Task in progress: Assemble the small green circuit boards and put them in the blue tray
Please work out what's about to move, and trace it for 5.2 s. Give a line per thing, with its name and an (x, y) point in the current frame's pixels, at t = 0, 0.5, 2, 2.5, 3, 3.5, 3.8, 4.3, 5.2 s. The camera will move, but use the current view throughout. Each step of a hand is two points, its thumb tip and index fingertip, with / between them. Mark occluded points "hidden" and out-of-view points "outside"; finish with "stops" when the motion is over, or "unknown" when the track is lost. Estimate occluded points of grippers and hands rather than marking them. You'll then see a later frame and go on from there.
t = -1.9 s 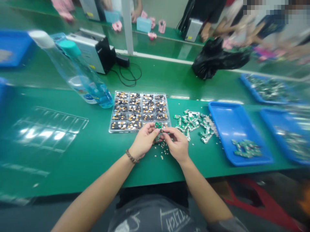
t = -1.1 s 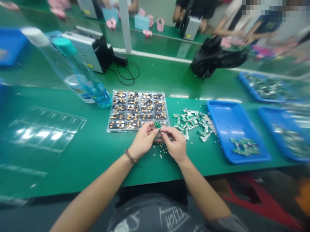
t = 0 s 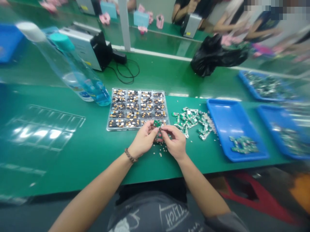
small green circuit board: (157, 126) (158, 126) (181, 138) (182, 138) (237, 142) (242, 141) (241, 141) (244, 143) hidden
small green circuit board: hidden hidden hidden hidden (182, 137) (182, 137) (182, 137) (182, 137) (174, 134)
left hand: (162, 128)/(160, 126) (162, 128)/(160, 126) (168, 132)/(166, 132) (165, 133)/(164, 131) (166, 135)/(167, 134) (165, 134)/(165, 132) (165, 134)/(166, 133) (166, 136)/(168, 135) (175, 137)/(172, 128)
right hand: (163, 132)/(162, 129) (163, 133)/(161, 129) (204, 128)/(202, 129) (184, 140)/(184, 137) (237, 145)/(241, 149) (238, 145)/(242, 147) (235, 145)/(239, 147) (242, 147)/(245, 147) (181, 136)/(180, 138)

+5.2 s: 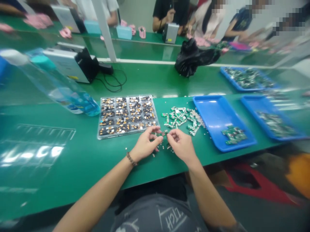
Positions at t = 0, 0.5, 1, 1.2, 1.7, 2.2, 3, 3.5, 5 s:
small green circuit board: (162, 134) (157, 142) (155, 139) (155, 138) (154, 139) (156, 142) (146, 133) (149, 136) (150, 137)
tiny black and orange component: hidden hidden hidden hidden hidden hidden (153, 125) (153, 132) hidden
left hand: (162, 137)/(161, 128) (162, 141)/(164, 134) (159, 136)/(158, 132) (157, 134)/(156, 129) (160, 141)/(158, 130) (162, 145)/(164, 142) (152, 133)/(152, 131) (153, 133)/(152, 133) (154, 134)/(150, 138)
right hand: (169, 135)/(169, 137) (161, 135)/(161, 138) (165, 142)/(162, 142) (163, 140)/(160, 142) (164, 137)/(161, 137) (169, 136)/(169, 138) (155, 124)/(154, 121) (155, 135)/(153, 133) (155, 136)/(153, 135)

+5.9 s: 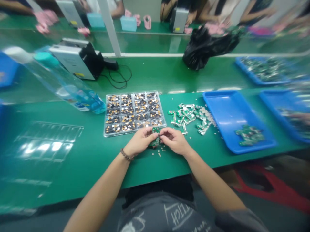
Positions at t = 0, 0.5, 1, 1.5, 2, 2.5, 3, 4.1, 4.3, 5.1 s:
small green circuit board: (155, 137) (155, 136) (155, 136) (155, 136) (156, 131) (158, 129) (245, 131) hidden hidden hidden
small green circuit board: hidden hidden hidden hidden hidden hidden hidden (181, 120) (179, 116) (157, 126)
left hand: (161, 134)/(158, 136) (160, 133)/(158, 134) (160, 133)/(159, 133) (160, 133)/(160, 133) (160, 133)/(161, 132) (161, 132)/(159, 130) (160, 134)/(161, 128) (165, 141)/(167, 140) (163, 139)/(164, 132) (158, 131)/(156, 124)
right hand: (161, 137)/(159, 135) (160, 136)/(159, 134) (161, 136)/(158, 134) (160, 137)/(159, 133) (159, 135)/(160, 131) (161, 134)/(161, 132) (245, 131)/(246, 131) (182, 122)/(178, 121) (182, 120)/(178, 117) (158, 130)/(157, 130)

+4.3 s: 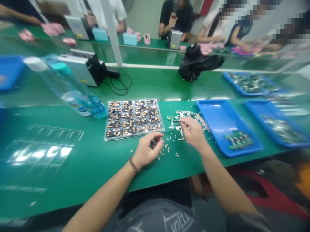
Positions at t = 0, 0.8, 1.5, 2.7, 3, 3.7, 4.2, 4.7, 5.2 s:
small green circuit board: (177, 121) (157, 130) (166, 139) (149, 136) (150, 137) (147, 129) stops
tiny black and orange component: hidden hidden hidden hidden (138, 124) (144, 122) (150, 128) (150, 130) hidden
left hand: (163, 141)/(164, 135) (158, 134)/(156, 128) (165, 144)/(163, 138) (156, 135)/(155, 134) (159, 137)/(157, 136) (154, 132)/(151, 130) (148, 127)/(146, 123) (150, 128)/(148, 124) (151, 129)/(149, 122)
right hand: (180, 124)/(176, 122) (159, 133)/(157, 134) (171, 139)/(170, 137) (140, 124)/(138, 125) (141, 124)/(138, 123) (146, 122)/(146, 119) (151, 130)/(151, 128) (152, 132)/(149, 130) (152, 132)/(150, 130)

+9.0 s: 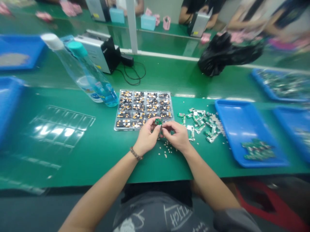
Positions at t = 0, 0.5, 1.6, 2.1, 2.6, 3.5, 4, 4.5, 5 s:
small green circuit board: (159, 124) (159, 124) (158, 124) (180, 129) (253, 149) (247, 148) stops
small green circuit board: (191, 132) (191, 132) (191, 132) (191, 132) (191, 132) (166, 130) (167, 134) (168, 133) (166, 136)
left hand: (162, 126)/(162, 119) (162, 125)/(161, 119) (163, 126)/(161, 118) (167, 130)/(163, 117) (163, 126)/(162, 119) (173, 135)/(173, 132) (172, 134)/(171, 133) (170, 131)/(166, 134) (173, 137)/(169, 126)
right hand: (164, 129)/(162, 127) (163, 129)/(163, 127) (163, 129)/(162, 126) (182, 131)/(180, 127) (247, 149)/(248, 148) (174, 132)/(172, 132) (177, 135)/(178, 137) (180, 137)/(178, 137) (174, 141)/(170, 142)

